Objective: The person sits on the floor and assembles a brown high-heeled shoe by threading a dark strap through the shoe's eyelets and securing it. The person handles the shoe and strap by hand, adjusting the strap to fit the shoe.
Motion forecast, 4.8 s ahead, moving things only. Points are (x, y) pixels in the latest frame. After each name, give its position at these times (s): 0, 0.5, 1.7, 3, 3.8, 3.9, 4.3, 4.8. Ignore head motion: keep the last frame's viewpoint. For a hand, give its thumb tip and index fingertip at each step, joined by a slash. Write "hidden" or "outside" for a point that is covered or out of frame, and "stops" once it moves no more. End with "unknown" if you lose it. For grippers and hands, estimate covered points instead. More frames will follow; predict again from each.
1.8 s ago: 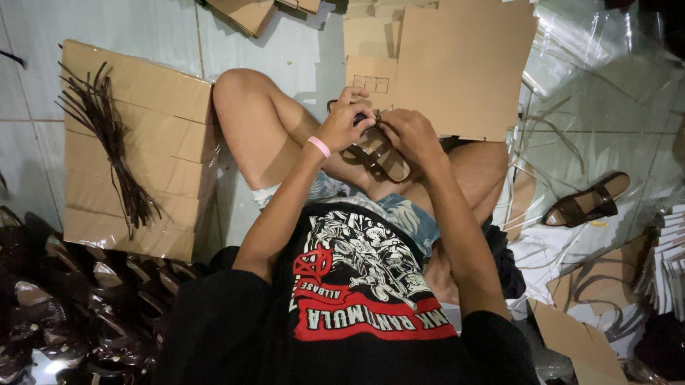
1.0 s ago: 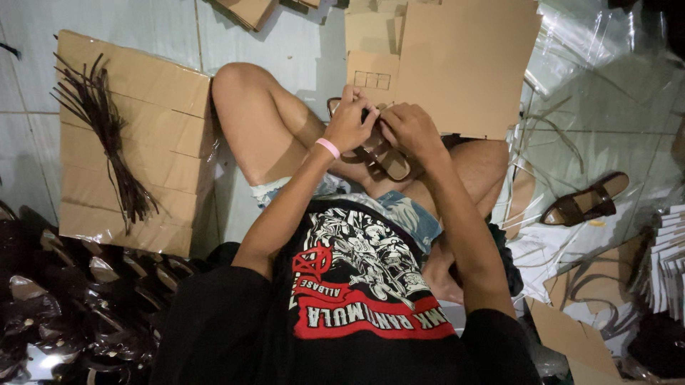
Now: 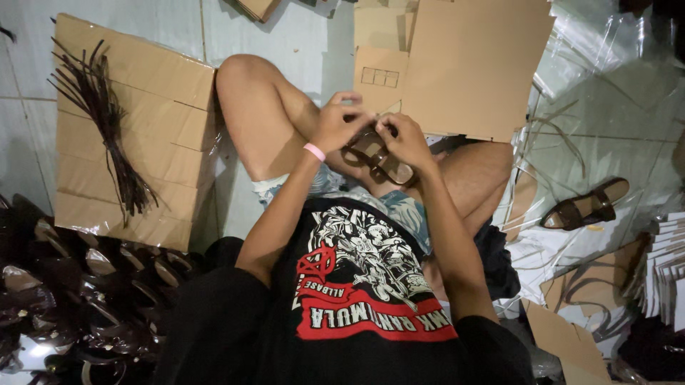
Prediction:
brown pointed sandal: (371, 148) (370, 149) (370, 150) (366, 151) (367, 158) (369, 157) (384, 131) (388, 109)
thin dark lace: (377, 119) (372, 120) (365, 116) (369, 126) (374, 138) (376, 137) (393, 122) (409, 115)
left hand: (370, 118)/(367, 115) (369, 113)/(368, 110) (363, 112)/(357, 112) (361, 130)/(359, 125) (368, 134)/(364, 132) (370, 131)/(365, 130) (386, 107)/(381, 104) (386, 89)/(383, 72)
right hand: (378, 128)/(380, 126) (374, 131)/(378, 126) (368, 124)/(371, 114) (374, 136)/(381, 136) (377, 149)/(379, 151) (380, 147)/(381, 151) (394, 127)/(390, 134) (410, 120)/(407, 123)

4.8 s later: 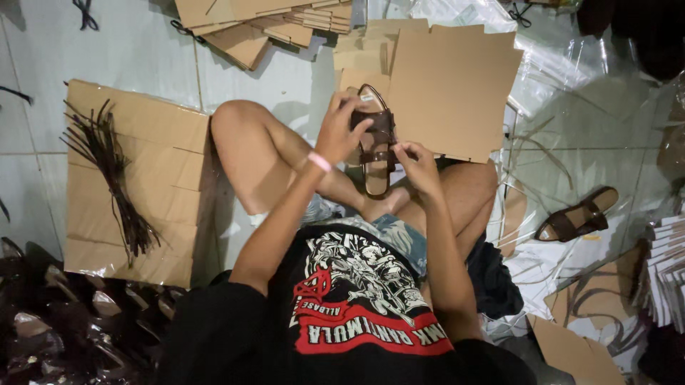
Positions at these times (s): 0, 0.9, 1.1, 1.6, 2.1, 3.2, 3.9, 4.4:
thin dark lace: (395, 142) (433, 147) (433, 145) (406, 141) (403, 143) (396, 144) (394, 141) (391, 135)
left hand: (370, 121)/(366, 106) (386, 145)/(391, 139) (391, 139)/(393, 123) (382, 132)/(388, 121) (381, 133)/(385, 119) (381, 132)/(388, 115) (379, 133)/(384, 123) (378, 126)/(381, 121)
right hand: (396, 147)/(395, 150) (440, 138)/(438, 129) (446, 135)/(439, 121) (409, 146)/(410, 133) (404, 143)/(406, 137) (396, 146)/(398, 140) (394, 143)/(396, 137) (391, 138)/(393, 131)

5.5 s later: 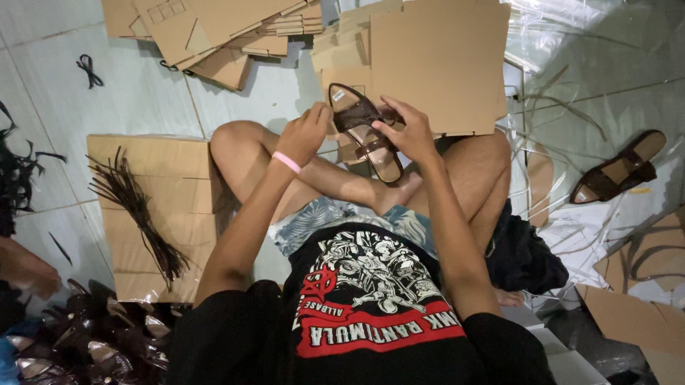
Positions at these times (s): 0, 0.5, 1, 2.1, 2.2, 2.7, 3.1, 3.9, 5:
brown pointed sandal: (364, 133) (370, 134) (373, 141) (375, 142) (374, 142) (370, 140) stops
thin dark lace: (349, 118) (368, 107) (371, 111) (363, 112) stops
left hand: (324, 125)/(328, 116) (355, 113)/(357, 111) (350, 114)/(350, 115) (353, 130)/(358, 131) (351, 132)/(354, 133) (352, 125)/(351, 118) (355, 133)/(355, 118) (352, 128)/(352, 114) (356, 133)/(352, 118)
right hand: (377, 123)/(383, 101) (377, 116)/(377, 102) (375, 114)/(374, 106) (372, 119)/(370, 112) stops

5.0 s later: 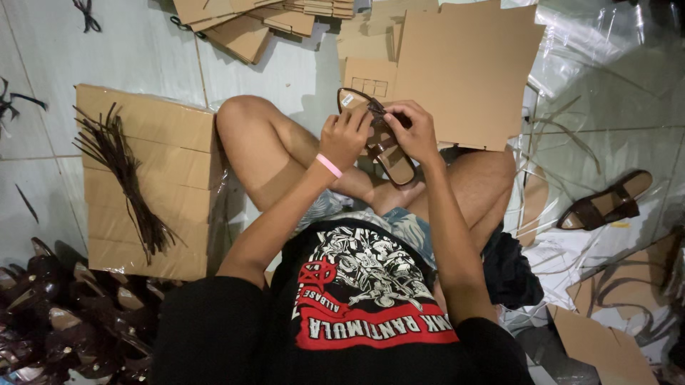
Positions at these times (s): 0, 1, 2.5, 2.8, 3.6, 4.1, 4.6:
brown pointed sandal: (378, 137) (376, 138) (361, 160) stops
thin dark lace: (377, 109) (372, 113) (355, 137) (360, 136) (356, 138) (368, 139) (369, 142)
left hand: (367, 129)/(366, 113) (367, 136)/(368, 126) (346, 149)/(346, 136) (352, 147)/(352, 140) (349, 148)/(350, 141) (356, 146)/(355, 140) (358, 146)/(359, 141)
right hand: (387, 116)/(387, 110) (382, 122)/(381, 115) (370, 139)/(363, 137) (379, 146)/(369, 142) (360, 147)/(360, 138) (381, 146)/(374, 140) (377, 151)/(374, 141)

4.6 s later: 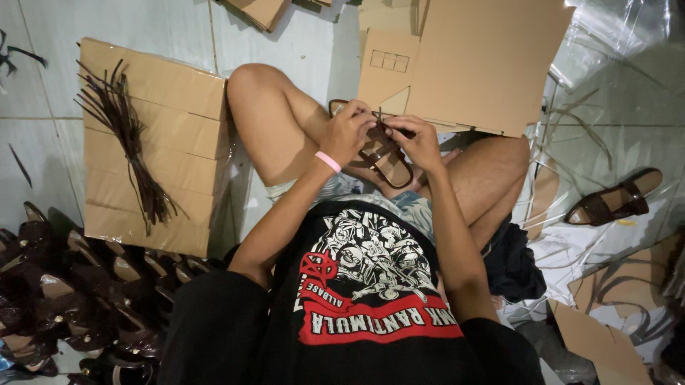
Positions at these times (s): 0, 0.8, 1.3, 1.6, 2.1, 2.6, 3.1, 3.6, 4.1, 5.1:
brown pointed sandal: (375, 144) (374, 145) (413, 102) (417, 107) (413, 108) (406, 118) (405, 116) (404, 110) stops
thin dark lace: (382, 121) (381, 116) (420, 83) (418, 84) (412, 95) (406, 99) (404, 101) (406, 95) stops
left hand: (372, 124)/(373, 119) (372, 137)/(375, 109) (404, 98)/(413, 74) (402, 99)/(409, 74) (399, 111)/(403, 85) (395, 106)/(400, 93) (394, 112)/(394, 95) (398, 98)/(395, 93) (396, 96)/(393, 91) (397, 94)/(393, 87)
right hand: (389, 132)/(387, 121) (392, 124)/(389, 128) (432, 78)/(430, 82) (430, 77)/(428, 82) (431, 85)/(432, 79) (422, 103)/(425, 99) (423, 103)/(423, 102) (416, 100)/(420, 94) (425, 92)/(426, 91) (417, 107)/(422, 96)

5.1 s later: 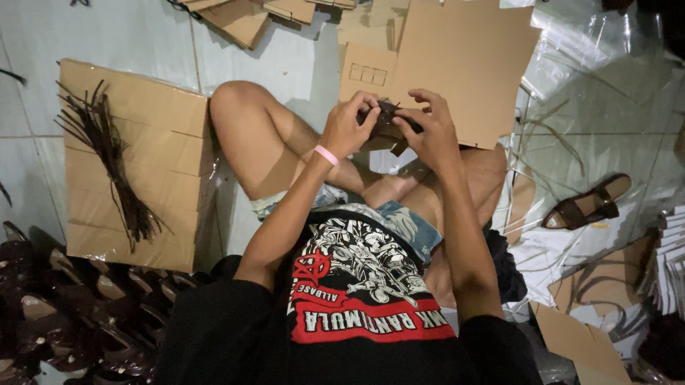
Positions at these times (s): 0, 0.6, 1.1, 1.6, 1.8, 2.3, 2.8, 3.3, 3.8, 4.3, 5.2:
brown pointed sandal: (386, 124) (385, 122) (387, 126) (384, 125) (382, 125) (383, 124) (381, 124) (383, 123) (387, 130) (387, 138) (360, 172)
thin dark lace: (389, 110) (388, 117) (390, 121) (385, 115) (384, 114) (385, 113) (383, 114) (383, 113) (383, 131) (379, 142) (347, 180)
left hand: (377, 110)/(373, 103) (379, 116)/(373, 106) (372, 114)/(364, 103) (373, 115)/(366, 102) (373, 115)/(368, 103) (376, 115)/(371, 105) (374, 112)/(371, 111) (374, 113)/(367, 112) (374, 130)/(368, 109) (369, 142)/(369, 121) (340, 173)/(338, 172)
right hand: (396, 122)/(400, 112) (394, 126)/(400, 126) (413, 120)/(415, 114) (397, 119)/(401, 117) (395, 119)/(401, 117) (394, 121)/(398, 115) (391, 110)/(399, 107) (391, 122)/(394, 112) (393, 136)/(396, 133) (387, 142)/(392, 144) (358, 183)/(360, 180)

